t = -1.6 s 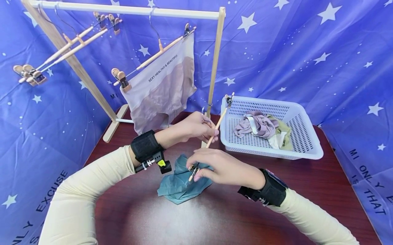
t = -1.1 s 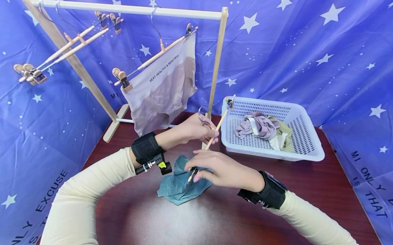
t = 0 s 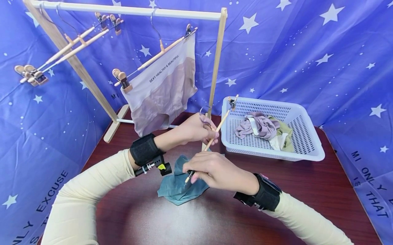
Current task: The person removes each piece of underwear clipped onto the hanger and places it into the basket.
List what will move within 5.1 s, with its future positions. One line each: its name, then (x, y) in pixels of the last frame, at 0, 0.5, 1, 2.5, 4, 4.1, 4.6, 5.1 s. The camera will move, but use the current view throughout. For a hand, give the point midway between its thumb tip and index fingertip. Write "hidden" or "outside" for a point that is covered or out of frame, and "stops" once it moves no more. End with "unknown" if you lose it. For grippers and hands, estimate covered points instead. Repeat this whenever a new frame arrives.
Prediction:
wooden clip hanger: (216, 131) (217, 131) (218, 131) (218, 129) (216, 126) (215, 126) (208, 125) (206, 124)
left hand: (224, 137) (224, 137) (225, 137) (227, 133) (223, 131) (222, 130) (216, 126) (214, 126)

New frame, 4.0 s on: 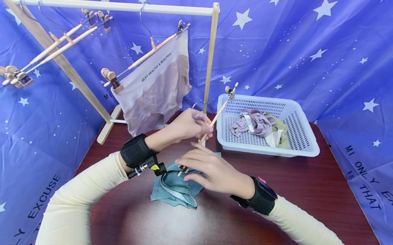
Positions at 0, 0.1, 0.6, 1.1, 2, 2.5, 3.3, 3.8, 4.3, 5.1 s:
teal underwear: (179, 186) (179, 186) (179, 186) (179, 186) (179, 184) (179, 183) (177, 187) (179, 186) (183, 179) (219, 148)
wooden clip hanger: (211, 125) (210, 125) (203, 124) (201, 124) (202, 125) (202, 125) (202, 126) (201, 126) (200, 126) (195, 126)
left hand: (218, 130) (217, 129) (211, 125) (209, 125) (210, 128) (209, 128) (209, 129) (209, 128) (207, 129) (203, 128)
right hand: (185, 172) (187, 169) (198, 163) (187, 174) (184, 186) (185, 184) (182, 187) (187, 178) (192, 170) (227, 134)

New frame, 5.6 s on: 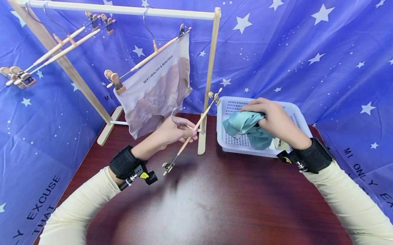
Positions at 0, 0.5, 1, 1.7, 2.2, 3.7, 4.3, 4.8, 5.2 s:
teal underwear: (249, 127) (262, 129) (266, 132) (265, 141) (263, 142) (282, 145) stops
wooden clip hanger: (195, 129) (192, 128) (190, 127) (188, 129) (187, 129) (172, 85) (141, 58) (98, 43) (81, 60)
left hand: (202, 132) (200, 129) (197, 129) (196, 130) (195, 130) (181, 89) (152, 58) (111, 47) (95, 64)
right hand: (258, 115) (270, 115) (274, 121) (272, 134) (271, 133) (217, 79) (212, 78) stops

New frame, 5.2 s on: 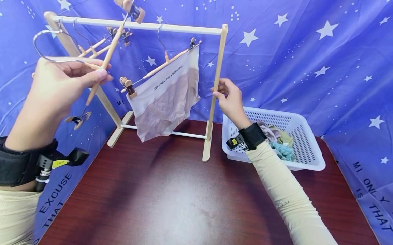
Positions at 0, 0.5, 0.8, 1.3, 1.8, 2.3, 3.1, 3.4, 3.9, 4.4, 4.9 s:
wooden clip hanger: (104, 68) (105, 87) (112, 90) (112, 70) (115, 51) (121, 50) (119, 56) (118, 56) (115, 56) stops
left hand: (115, 72) (112, 91) (118, 93) (117, 71) (118, 54) (121, 51) (119, 59) (120, 59) (116, 56) (105, 39) (118, 25)

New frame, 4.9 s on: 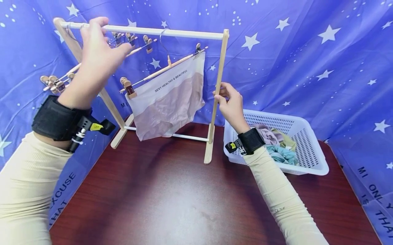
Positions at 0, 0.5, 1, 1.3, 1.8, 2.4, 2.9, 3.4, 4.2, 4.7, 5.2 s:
wooden clip hanger: (170, 66) (170, 66) (170, 66) (171, 65) (171, 66) (162, 62) (153, 66) (151, 83) (167, 114) (177, 127) (182, 133)
pale pink underwear with lettering: (170, 101) (170, 101) (171, 101) (171, 100) (173, 100) (167, 99) (157, 106) (157, 120) (169, 144) (177, 153) (181, 157)
left hand: (124, 30) (162, 45) (178, 60) (177, 68) (177, 68) (170, 65) (161, 70) (159, 87) (173, 117) (184, 130) (188, 136)

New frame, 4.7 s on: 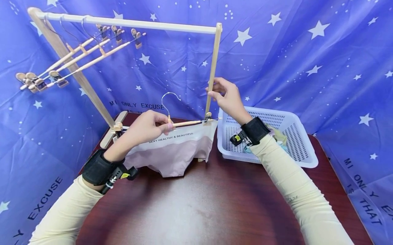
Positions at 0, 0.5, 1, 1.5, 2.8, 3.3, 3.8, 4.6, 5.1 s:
wooden clip hanger: (170, 126) (175, 131) (175, 132) (177, 131) (186, 132) (188, 134) (190, 135) (191, 138) (191, 148)
pale pink underwear with lettering: (171, 152) (175, 156) (175, 156) (176, 155) (183, 156) (184, 158) (181, 162) (182, 174) (180, 176)
left hand: (178, 128) (182, 134) (182, 136) (184, 134) (193, 136) (195, 137) (197, 138) (198, 141) (194, 153)
right hand: (213, 87) (213, 87) (216, 85) (221, 110) (227, 124) (230, 127) (231, 128) (232, 130) (230, 131)

